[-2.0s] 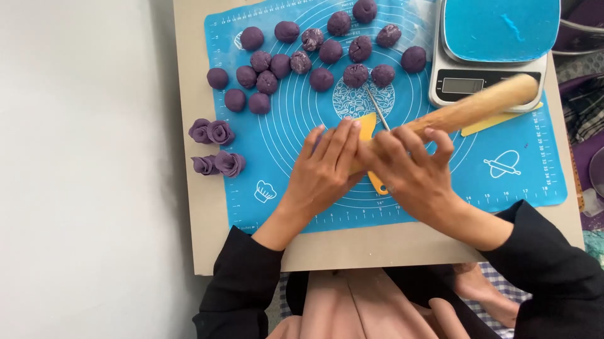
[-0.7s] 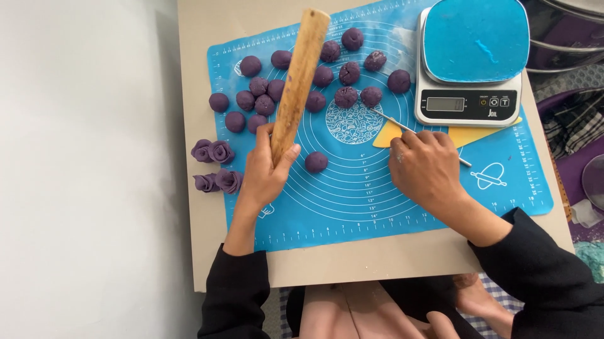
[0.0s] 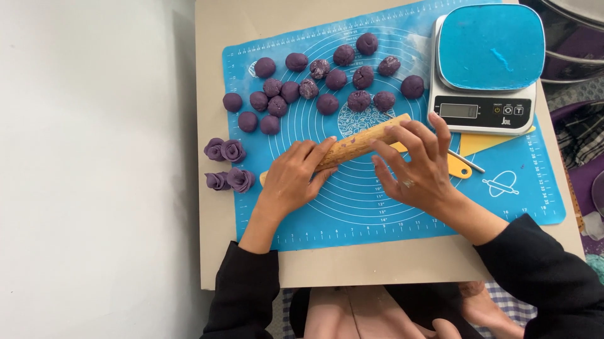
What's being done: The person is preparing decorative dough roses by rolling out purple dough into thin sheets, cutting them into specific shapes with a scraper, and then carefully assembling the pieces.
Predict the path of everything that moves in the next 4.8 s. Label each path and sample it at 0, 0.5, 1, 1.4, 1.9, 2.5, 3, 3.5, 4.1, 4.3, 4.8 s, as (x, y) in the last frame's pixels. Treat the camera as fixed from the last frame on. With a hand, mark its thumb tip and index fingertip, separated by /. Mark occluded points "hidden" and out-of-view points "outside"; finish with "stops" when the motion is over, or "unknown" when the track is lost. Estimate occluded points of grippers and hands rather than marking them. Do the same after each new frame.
wooden rolling pin: (337, 151) (336, 155) (336, 154) (335, 149) (337, 159) (344, 188) (352, 207) (324, 187) (341, 187) (350, 188) (362, 185)
piece of purple dough: hidden hidden hidden (328, 165) (331, 170) (328, 170) (328, 174) (331, 180) (330, 175) (333, 175) (336, 174)
left hand: (334, 169)/(333, 143) (334, 173)/(334, 146) (336, 163)/(334, 139) (323, 134)/(316, 100) (322, 150)/(303, 118) (326, 203)/(315, 173) (326, 227)/(334, 202) (335, 219)/(312, 187) (350, 215)/(333, 185) (353, 215)/(341, 185) (371, 232)/(370, 192)
right hand: (376, 156)/(371, 145) (346, 141)/(354, 140) (330, 123)/(333, 111) (328, 96)/(327, 61) (327, 125)/(321, 89) (349, 175)/(347, 142) (357, 207)/(353, 166) (260, 126)/(251, 92) (285, 139)/(271, 109) (304, 136)/(292, 106) (341, 140)/(329, 103)

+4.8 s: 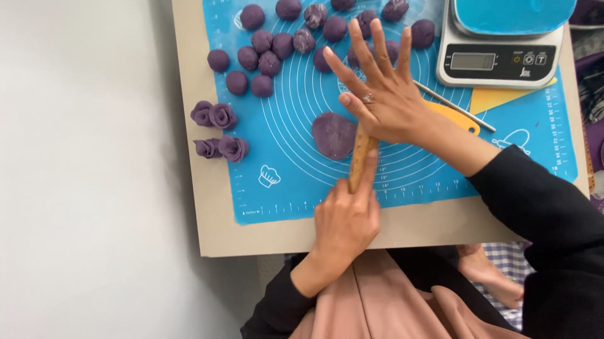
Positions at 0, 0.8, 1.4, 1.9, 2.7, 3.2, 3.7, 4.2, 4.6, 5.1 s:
wooden rolling pin: (363, 146) (306, 158) (323, 141) (334, 135) (343, 178) (357, 137) (361, 108) (360, 92) (350, 80) (284, 53)
left hand: (372, 195)/(372, 153) (320, 190)/(287, 156) (296, 159)/(303, 133) (315, 148)/(320, 124) (316, 191)/(319, 171) (326, 149)/(334, 123) (334, 92)/(341, 58) (322, 73)/(321, 49) (312, 108)/(307, 80) (283, 86)/(285, 73)
right hand: (339, 97)/(326, 53) (233, 111)/(219, 74) (262, 48)/(247, 4) (317, 81)/(308, 42) (340, 155)/(333, 115) (349, 119)/(347, 77) (347, 62)/(346, 19) unknown

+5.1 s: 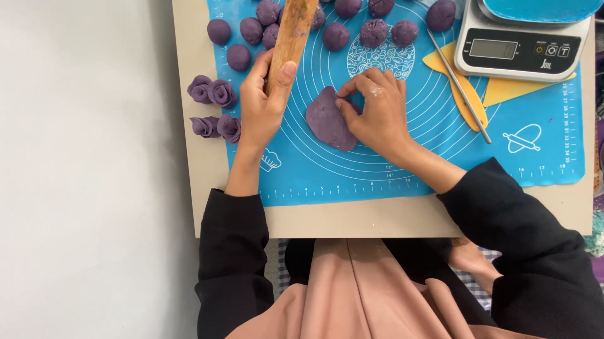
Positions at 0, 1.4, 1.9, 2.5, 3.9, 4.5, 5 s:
wooden rolling pin: (293, 28) (356, 91) (361, 99) (378, 127) (357, 178) (354, 142) (340, 113)
piece of purple dough: (331, 120) (343, 102) (341, 106) (353, 121) (354, 142) (351, 146) (344, 131)
left hand: (291, 66)/(292, 52) (327, 126)/(325, 95) (330, 136)/(332, 105) (353, 152)/(343, 134) (317, 201)/(324, 189) (330, 172)/(325, 149) (313, 155)/(305, 129)
right hand: (341, 101)/(341, 97) (348, 9)/outside (324, 41)/outside (359, 87)/(357, 36) (381, 91)/(408, 91) (327, 96)/(323, 49) (286, 61)/(280, 17)

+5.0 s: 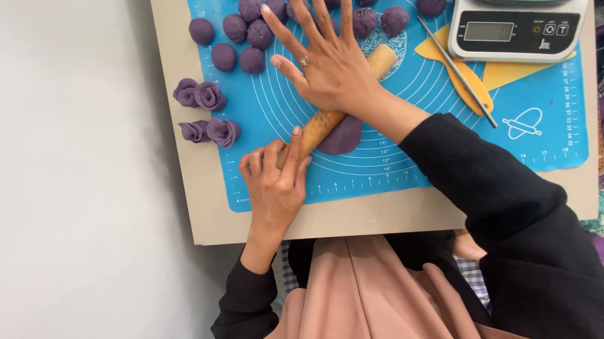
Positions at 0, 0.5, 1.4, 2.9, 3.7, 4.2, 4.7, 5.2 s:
wooden rolling pin: (332, 111) (321, 107) (297, 120) (344, 157) (374, 183) (378, 188) (366, 215) (345, 185)
piece of purple dough: (338, 130) (329, 123) (337, 133) (353, 134) (369, 156) (370, 159) (346, 155) (351, 115)
left hand: (307, 156)/(298, 130) (292, 146)/(280, 122) (297, 167)/(277, 134) (322, 178)/(320, 154) (335, 207)/(330, 187) (325, 199)/(332, 191) (314, 220)/(323, 214) (304, 200)/(313, 183)

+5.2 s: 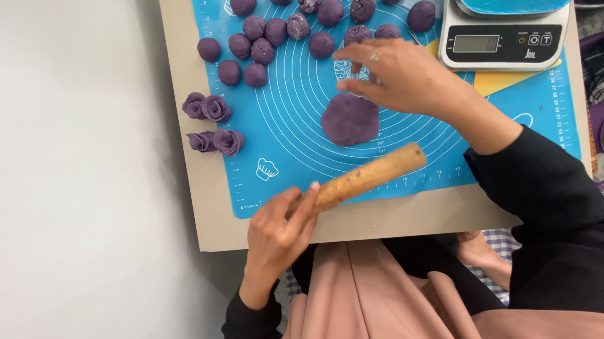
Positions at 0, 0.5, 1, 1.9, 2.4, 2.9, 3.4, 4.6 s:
wooden rolling pin: (345, 186) (338, 131) (320, 112) (262, 130) (266, 140) (345, 151) (325, 147) (327, 133)
piece of purple dough: (350, 120) (347, 119) (345, 118) (342, 116) (342, 133) (350, 141) (346, 138) (337, 134)
left hand: (307, 202)/(315, 184) (317, 159)/(314, 134) (310, 146)/(302, 122) (262, 181)/(251, 154) (266, 193)/(252, 166) (324, 202)/(314, 174) (308, 191)/(306, 165) (309, 182)/(299, 157)
right hand: (341, 86)/(335, 55) (314, 101)/(302, 57) (260, 62)/(246, 21) (346, 102)/(347, 89) (343, 123)/(333, 100) (349, 82)/(348, 55) (269, 89)/(256, 46) (266, 54)/(257, 13)

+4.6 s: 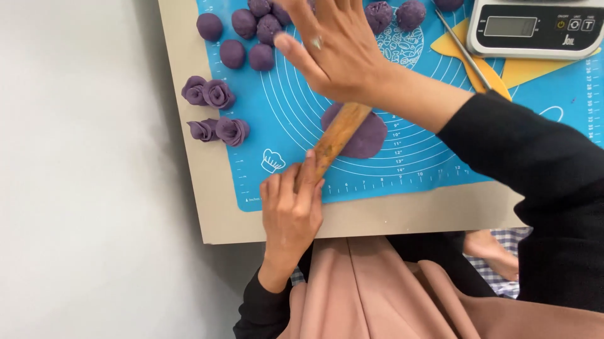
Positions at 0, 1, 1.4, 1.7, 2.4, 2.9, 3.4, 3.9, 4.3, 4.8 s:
wooden rolling pin: (342, 128) (381, 164) (387, 176) (403, 188) (350, 132) (351, 131) (349, 134) (339, 155) (332, 170) (337, 177)
piece of purple dough: (354, 130) (362, 132) (368, 137) (370, 138) (363, 138) (367, 137) (369, 138) (365, 133) (360, 138) (373, 142)
left hand: (319, 178)/(310, 153) (354, 203)/(345, 181) (352, 202)/(348, 181) (365, 215)/(369, 191) (333, 142)/(344, 109) (355, 62)/(351, 17) (354, 78)/(368, 30) (337, 116)/(347, 73) (323, 141)/(323, 103) (320, 182)/(330, 161)
right hand: (277, 38)/outside (365, 131)/(345, 84) (397, 143)/(386, 97) (422, 185)/(418, 140) (352, 121)/(342, 76) (363, 110)/(359, 61) (380, 93)/(390, 39) (357, 148)/(358, 100) (347, 176)/(347, 129) (449, 169)/(455, 112)

